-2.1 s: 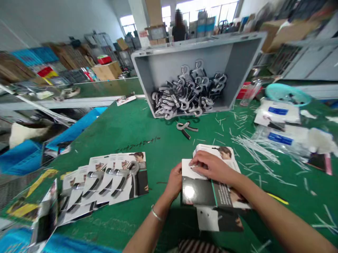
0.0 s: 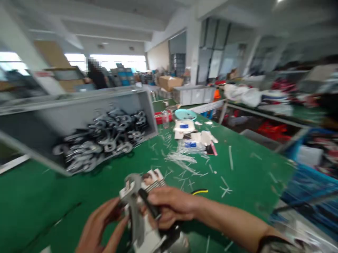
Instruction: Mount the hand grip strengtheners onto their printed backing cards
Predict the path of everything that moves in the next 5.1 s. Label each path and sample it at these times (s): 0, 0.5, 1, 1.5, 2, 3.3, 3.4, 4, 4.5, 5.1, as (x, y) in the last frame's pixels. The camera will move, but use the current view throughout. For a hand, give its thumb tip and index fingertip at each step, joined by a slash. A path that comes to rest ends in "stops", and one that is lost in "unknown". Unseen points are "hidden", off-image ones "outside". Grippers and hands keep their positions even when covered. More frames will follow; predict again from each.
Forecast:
grey hand grip strengthener: (138, 205) (135, 190) (144, 211) (146, 209) (145, 211) (145, 213) (145, 213) (145, 213) (145, 208) (143, 212)
printed backing card: (148, 221) (143, 222) (144, 224) (147, 222) (144, 223) (145, 224) (145, 224) (145, 224) (144, 220) (141, 223)
left hand: (128, 212)/(127, 196) (123, 199)/(126, 188) (132, 203)/(138, 195) (145, 204)/(147, 201) (143, 203)/(146, 199) (144, 207)/(147, 201) (144, 207)/(147, 201) (143, 208)/(146, 206) (159, 224)/(162, 225) outside/(136, 245)
right hand: (149, 202)/(144, 212) (146, 184)/(141, 193) (158, 211)/(155, 212) (151, 213)/(150, 217) (154, 210)/(147, 215) (148, 210)/(150, 214) (147, 211)/(151, 214) (147, 207)/(149, 211) (147, 200)/(142, 197) (152, 233)/(154, 238)

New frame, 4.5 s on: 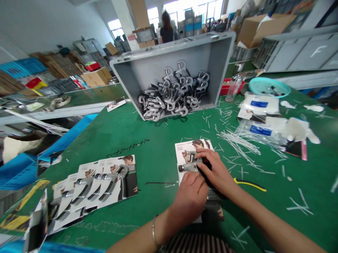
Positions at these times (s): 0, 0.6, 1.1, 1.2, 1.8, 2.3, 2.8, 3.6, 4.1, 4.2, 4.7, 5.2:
grey hand grip strengthener: (196, 167) (194, 168) (197, 169) (197, 169) (198, 167) (196, 166) (196, 167) (195, 167) (196, 166) (197, 166) (178, 171) (184, 175)
printed backing card: (198, 176) (196, 174) (197, 174) (197, 174) (198, 172) (196, 172) (196, 172) (196, 172) (196, 171) (197, 172) (179, 173) (184, 176)
yellow-handled cutting pliers: (245, 185) (245, 185) (245, 185) (245, 185) (245, 185) (245, 185) (245, 185) (245, 185) (245, 185) (245, 185) (237, 189) (254, 185)
left hand: (208, 186)/(209, 188) (185, 191)/(185, 186) (190, 193)/(190, 191) (190, 192)/(189, 190) (192, 185)/(194, 178) (190, 183)/(192, 182) (191, 183)/(193, 183) (192, 184)/(195, 186) (193, 190)/(195, 186) (193, 190)/(189, 176) (160, 178)/(159, 172) (171, 171)/(174, 173)
right hand: (200, 162)/(196, 157) (200, 188)/(200, 192) (202, 195)/(200, 198) (203, 194)/(200, 198) (202, 184)/(195, 184) (199, 184)/(202, 187) (198, 183)/(201, 187) (195, 184)/(198, 185) (198, 185)/(199, 188) (198, 184)/(197, 186) (237, 205)/(241, 178) (256, 193)/(244, 191)

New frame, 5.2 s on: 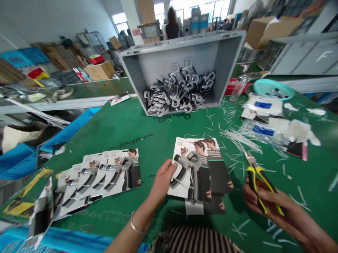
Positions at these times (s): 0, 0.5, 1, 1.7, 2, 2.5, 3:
grey hand grip strengthener: (190, 169) (195, 164) (194, 162) (192, 160) (192, 161) (174, 141) (174, 143)
printed backing card: (190, 169) (194, 164) (194, 165) (192, 163) (191, 163) (174, 142) (174, 143)
yellow-handled cutting pliers: (259, 180) (227, 174) (214, 166) (209, 162) (209, 164) (203, 186) (197, 178)
left hand: (178, 163)/(180, 166) (189, 165)/(184, 158) (187, 164)/(182, 158) (187, 162)/(183, 156) (186, 163)/(182, 157) (169, 149)/(163, 145) (170, 155)/(162, 148)
right hand: (261, 188)/(248, 186) (230, 183)/(222, 167) (226, 171)/(209, 152) (225, 159)/(203, 147) (222, 165)/(211, 160) (203, 197)/(196, 182) (195, 186)/(195, 172)

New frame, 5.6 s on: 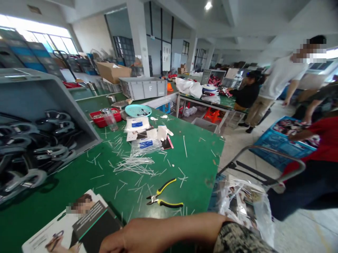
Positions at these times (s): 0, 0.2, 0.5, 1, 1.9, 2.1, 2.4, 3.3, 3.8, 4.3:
printed backing card: (74, 228) (74, 228) (74, 228) outside outside outside outside outside outside outside

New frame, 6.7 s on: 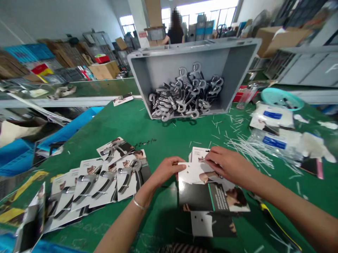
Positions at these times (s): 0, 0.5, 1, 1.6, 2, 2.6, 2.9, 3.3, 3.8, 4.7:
printed backing card: (205, 188) (208, 186) (205, 186) (206, 188) (205, 187) (201, 188) (209, 188) (205, 180) (211, 187) (211, 187)
white zip tie: (203, 161) hidden hidden (193, 190) (194, 189) (196, 187) (197, 186) hidden hidden hidden
left hand: (188, 166)/(188, 166) (188, 162)/(188, 162) (188, 167)/(187, 164) (181, 180)/(183, 181) (188, 177)/(189, 171) (185, 168)/(184, 163) (190, 174)/(188, 169) (192, 184)/(184, 178) unknown
right hand: (210, 162)/(209, 164) (201, 167)/(199, 164) (192, 164)/(191, 163) (192, 168)/(189, 169) (194, 170)/(189, 172) (192, 170)/(191, 173) (228, 164)/(222, 164) (224, 137)/(218, 136) (202, 119)/(202, 117) (231, 172)/(225, 167)

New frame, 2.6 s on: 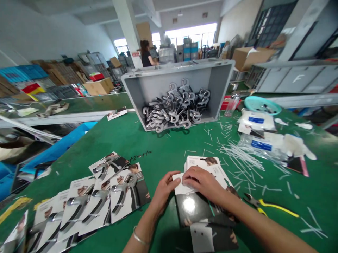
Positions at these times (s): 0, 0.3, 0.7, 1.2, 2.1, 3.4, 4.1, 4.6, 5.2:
printed backing card: (199, 197) (207, 197) (202, 188) (209, 195) (209, 195) (208, 201) (208, 202) (207, 200) (208, 198)
white zip tie: (190, 197) (191, 196) hidden hidden hidden (222, 218) (222, 218) (222, 218) (219, 220)
left hand: (179, 178)/(179, 173) (185, 184)/(183, 179) (187, 194)/(179, 188) unknown
right hand: (187, 179)/(186, 182) (218, 170)/(214, 171) (214, 143)/(209, 143) (193, 128)/(192, 126) (223, 177)/(217, 173) (218, 189)/(217, 195) (215, 193)/(215, 199) (216, 189)/(212, 181) (221, 219)/(219, 218)

